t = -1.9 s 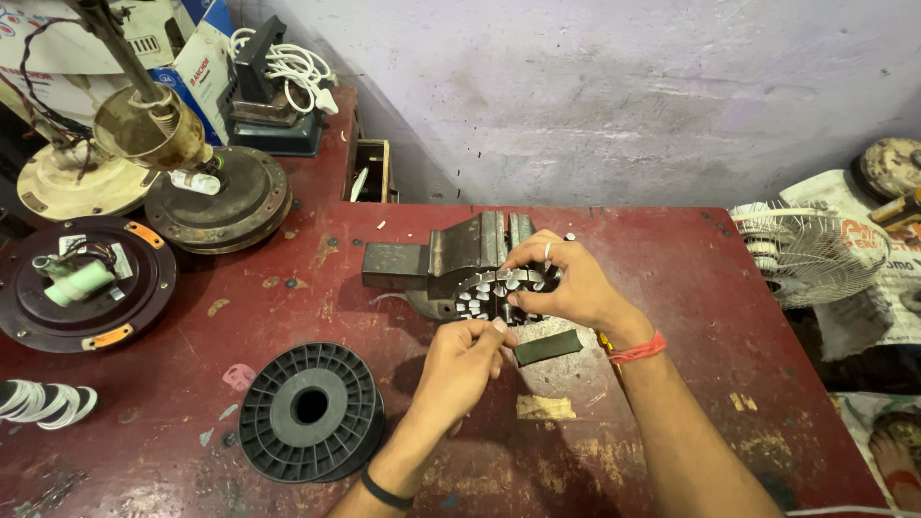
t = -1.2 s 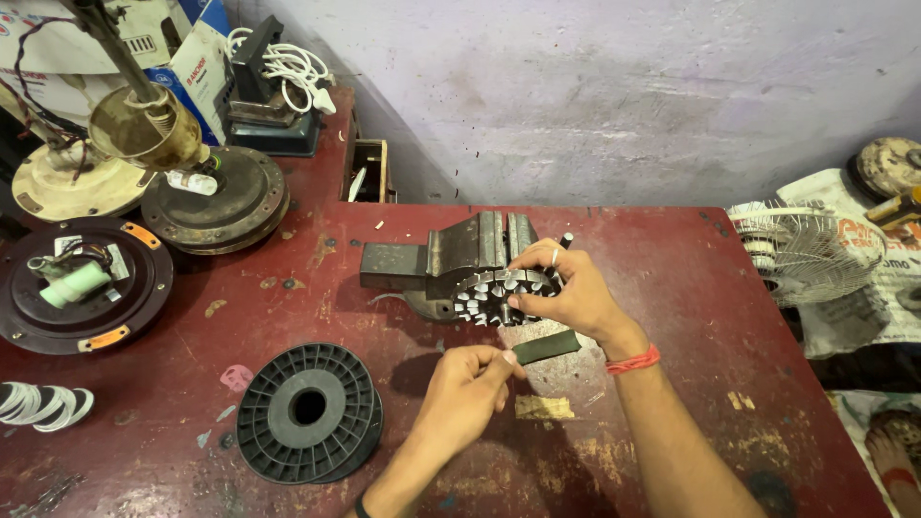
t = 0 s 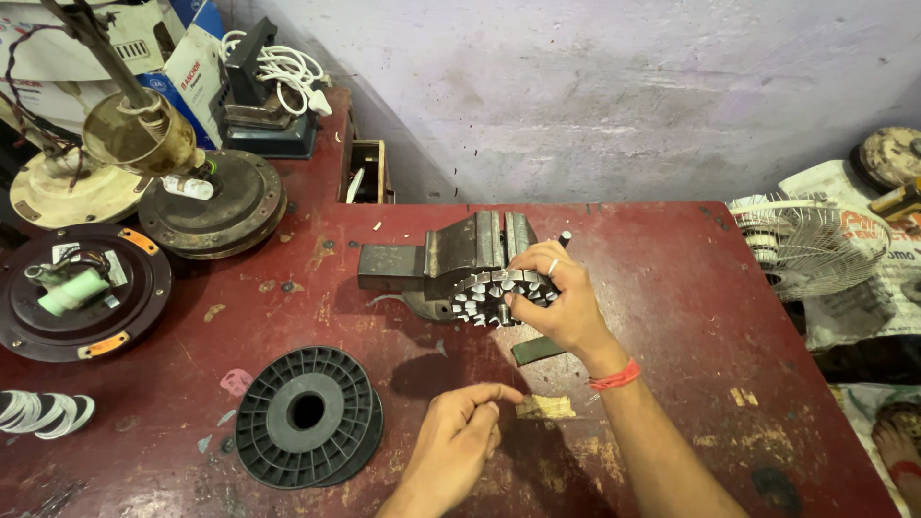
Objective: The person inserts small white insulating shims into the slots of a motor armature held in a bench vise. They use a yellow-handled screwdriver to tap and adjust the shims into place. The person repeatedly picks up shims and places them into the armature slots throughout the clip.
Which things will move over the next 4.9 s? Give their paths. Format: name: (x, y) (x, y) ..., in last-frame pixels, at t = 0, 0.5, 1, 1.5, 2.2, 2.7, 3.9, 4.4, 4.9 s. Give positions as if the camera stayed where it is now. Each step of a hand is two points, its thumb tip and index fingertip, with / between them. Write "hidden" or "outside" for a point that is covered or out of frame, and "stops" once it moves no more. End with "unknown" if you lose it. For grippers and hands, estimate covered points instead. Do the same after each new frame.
left hand: (494, 406)/(520, 407) (470, 481)/(500, 469) (467, 492)/(500, 476) (476, 517)/(510, 499) (447, 367)/(461, 349) (505, 372)/(515, 389) (495, 292)/(500, 321) (499, 292)/(498, 329) (497, 292)/(495, 329)
right hand: (512, 297)/(514, 274) (510, 299)/(515, 274) (508, 302)/(513, 275) (566, 293)/(565, 282) (484, 438)/(476, 436) (540, 397)/(534, 375) (512, 302)/(536, 279) (512, 297)/(516, 267) (512, 302)/(525, 282)

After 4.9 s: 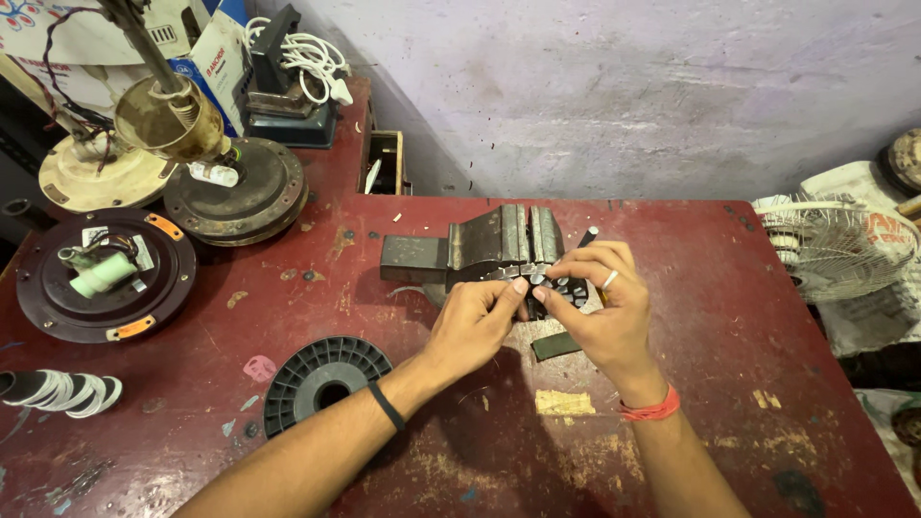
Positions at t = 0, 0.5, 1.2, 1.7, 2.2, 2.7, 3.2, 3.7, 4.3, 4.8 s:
yellow-handled screwdriver: (656, 348) (656, 348) (656, 348) (656, 348) (656, 348) (656, 348) (656, 348) (656, 348) (656, 348) (632, 339)
left hand: (523, 282)/(519, 319) (522, 283)/(520, 317) (537, 310)/(521, 342) (548, 331)/(516, 358) (551, 344)/(512, 364) (561, 351)/(531, 372) (600, 492)/(553, 489) (526, 288)/(530, 249) stops
right hand: (539, 292)/(552, 272) (535, 291)/(547, 261) (537, 301)/(533, 266) (537, 302)/(536, 267) (538, 295)/(538, 269) (560, 281)/(558, 254) (542, 352)/(536, 344) (506, 487)/(506, 481) (558, 405)/(550, 404) (632, 369)/(640, 358)

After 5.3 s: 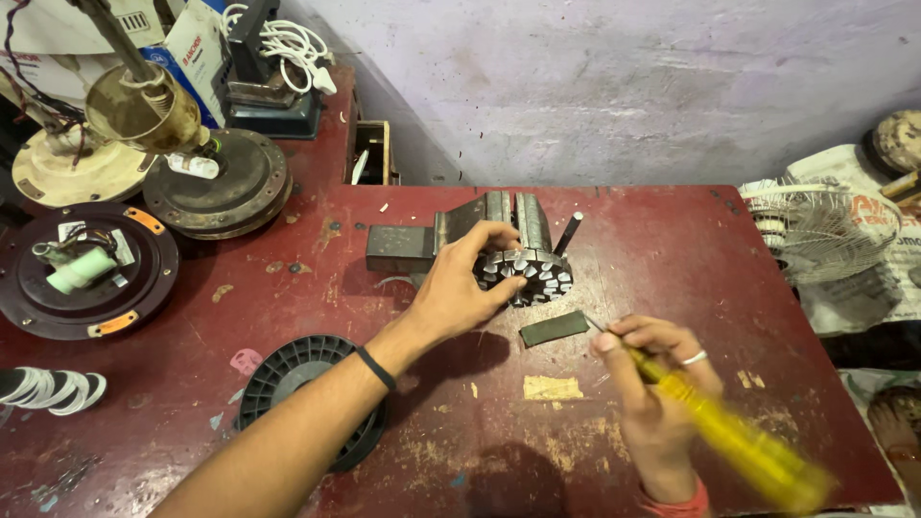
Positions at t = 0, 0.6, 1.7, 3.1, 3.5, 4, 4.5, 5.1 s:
yellow-handled screwdriver: (705, 410) (574, 388) (563, 393) (611, 361) (684, 316) (638, 381) (567, 384) (604, 383)
right hand: (609, 342)/(625, 338) (535, 319)/(542, 306) (530, 322)/(538, 312) (547, 307)/(544, 289) (578, 290)/(578, 278) (564, 314)/(566, 295) (535, 309)/(541, 302) (552, 317)/(554, 306)

